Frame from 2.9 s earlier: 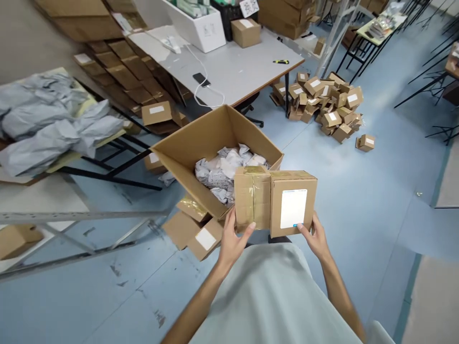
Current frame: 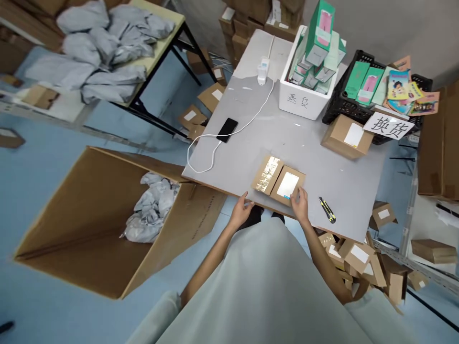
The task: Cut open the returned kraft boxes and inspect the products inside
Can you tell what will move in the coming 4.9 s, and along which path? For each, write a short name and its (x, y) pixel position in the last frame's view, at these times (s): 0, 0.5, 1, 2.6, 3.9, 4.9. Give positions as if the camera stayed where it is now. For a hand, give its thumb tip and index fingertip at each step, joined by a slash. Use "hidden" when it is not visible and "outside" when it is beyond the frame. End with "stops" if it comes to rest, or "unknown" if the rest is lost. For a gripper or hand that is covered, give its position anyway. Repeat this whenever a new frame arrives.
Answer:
small kraft box with white and blue label: (288, 185) (284, 199) stops
wide kraft box with white label: (46, 242) (46, 242) (46, 242) (46, 242) outside outside
left hand: (255, 200)/(249, 191) (199, 259)/(195, 248) outside outside outside outside
right hand: (291, 195)/(296, 187) (228, 220)/(225, 213) outside/(94, 341) outside outside outside

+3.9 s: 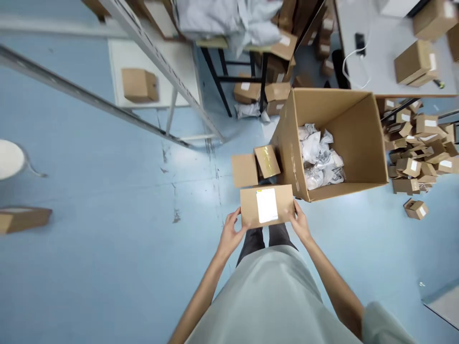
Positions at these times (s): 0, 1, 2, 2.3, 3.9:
small kraft box with white and blue label: (426, 67) (426, 67) (426, 67) (426, 67) (412, 61)
wide kraft box with white label: (267, 205) (436, 215) outside outside (431, 57)
left hand: (247, 223)/(242, 207) (418, 216)/(409, 197) outside/(458, 114) outside (411, 64)/(399, 60)
right hand: (286, 209)/(290, 199) outside/(450, 227) outside outside (421, 66)/(424, 60)

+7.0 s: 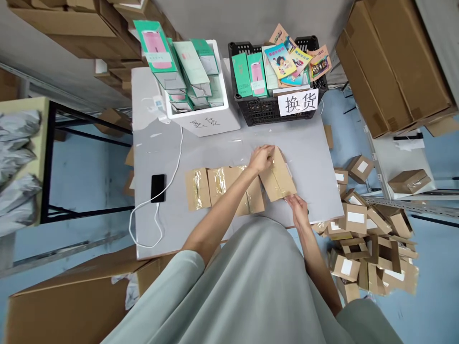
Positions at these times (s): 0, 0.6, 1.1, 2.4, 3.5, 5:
small taped kraft box: (198, 188) (198, 188) (200, 183) (246, 146) stops
oblong taped kraft box with white label: (277, 174) (274, 177) (278, 173) (289, 141) (186, 196) (222, 202)
left hand: (271, 159)/(276, 147) (214, 189)/(193, 181) (212, 197)/(192, 186) unknown
right hand: (290, 195)/(288, 197) (279, 206)/(284, 203) (267, 194)/(277, 190) (293, 151)/(295, 150) (185, 212)/(199, 193) (233, 194)/(240, 180)

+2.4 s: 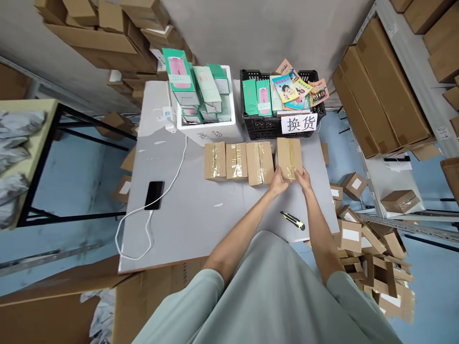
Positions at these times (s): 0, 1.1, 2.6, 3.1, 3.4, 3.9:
oblong taped kraft box with white label: (289, 158) (184, 206) (220, 214) (224, 227) (227, 231) (224, 227)
right hand: (293, 167)/(294, 166) (183, 222)/(198, 203) (232, 206)/(240, 192) (237, 224)/(247, 209) (244, 232)/(253, 219) (239, 245)/(247, 226)

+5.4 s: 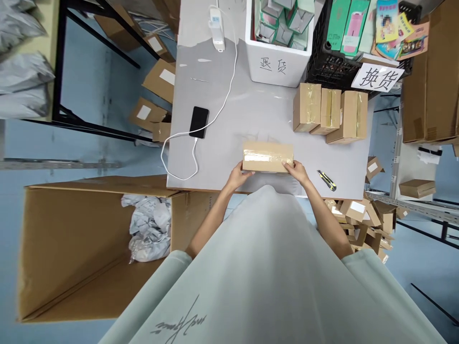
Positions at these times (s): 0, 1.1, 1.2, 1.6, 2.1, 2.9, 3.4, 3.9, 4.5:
oblong taped kraft box with white label: (268, 158) (273, 162) (274, 163) (280, 163) (297, 167) (318, 169) (260, 166) (257, 166) (263, 167)

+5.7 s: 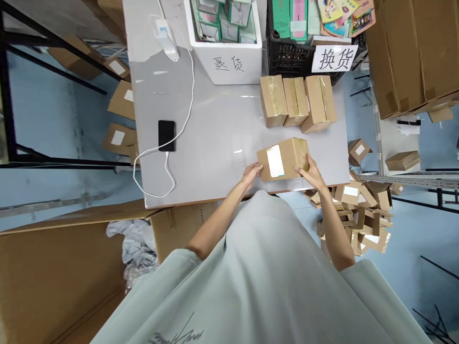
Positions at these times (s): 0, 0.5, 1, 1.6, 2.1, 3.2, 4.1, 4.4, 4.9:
oblong taped kraft box with white label: (283, 160) (252, 170) (251, 172) (251, 169) (251, 169) (245, 169) (249, 168) (250, 169) (255, 171)
yellow and black utility knife: (310, 170) (310, 170) (310, 170) (310, 170) (304, 164) (237, 175) (235, 174) (234, 173) (276, 168)
left hand: (264, 165)/(261, 163) (230, 175)/(228, 170) (232, 158)/(231, 161) (231, 178)/(225, 171) (232, 178)/(226, 172) (233, 183)/(229, 169) (233, 181)/(228, 168) (233, 181)/(227, 168) (237, 180)/(230, 168)
right hand: (295, 168)/(305, 151) (270, 175)/(266, 167) (263, 150)/(269, 159) (280, 168)/(280, 166) (305, 171)/(307, 168) (239, 178)/(241, 173) unknown

